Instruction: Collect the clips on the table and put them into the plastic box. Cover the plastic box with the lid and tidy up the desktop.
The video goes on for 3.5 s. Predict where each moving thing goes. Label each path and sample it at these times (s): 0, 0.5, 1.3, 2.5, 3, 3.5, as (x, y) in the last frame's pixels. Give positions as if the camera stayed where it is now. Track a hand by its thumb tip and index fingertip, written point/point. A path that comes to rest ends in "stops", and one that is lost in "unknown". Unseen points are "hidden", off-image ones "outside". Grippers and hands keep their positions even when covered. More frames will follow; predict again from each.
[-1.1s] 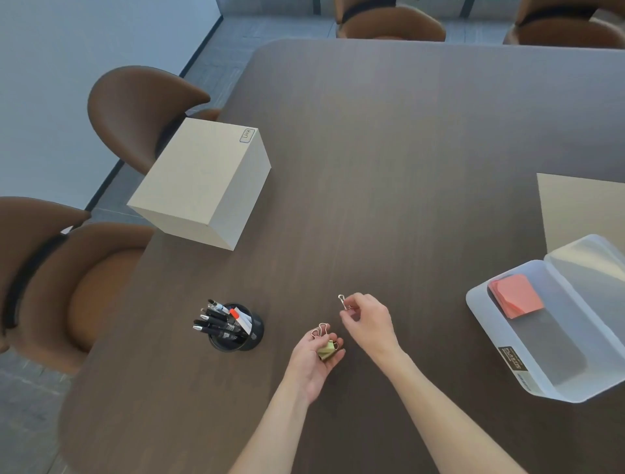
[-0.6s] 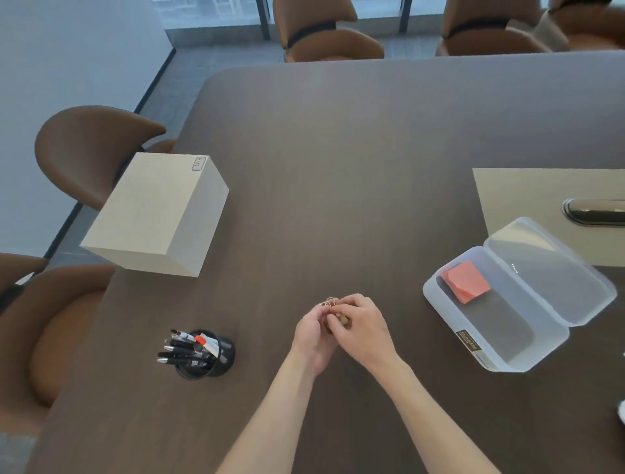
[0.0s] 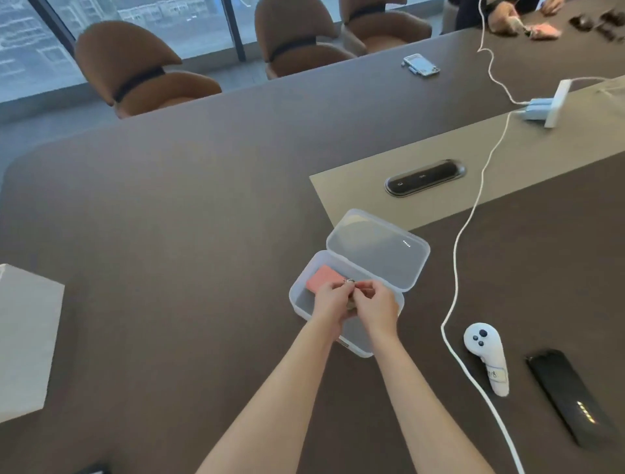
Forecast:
bunch of binder clips: (351, 293) (354, 297) (353, 299) (353, 299) (348, 301) (245, 353)
translucent plastic box with hinged lid: (346, 303) (346, 303) (350, 303) (349, 297) (345, 298) (232, 357)
pink sticky note pad: (323, 280) (323, 280) (323, 280) (323, 280) (320, 287) (217, 352)
left hand: (352, 286)/(358, 288) (351, 281)/(357, 292) (302, 277)/(315, 270) (272, 260)/(294, 269) (300, 297)/(301, 277) (194, 386)/(187, 366)
right hand: (356, 292)/(352, 289) (363, 302)/(351, 303) (407, 275)/(416, 266) (416, 297)/(400, 291) (373, 319)/(390, 292) (278, 363)/(281, 323)

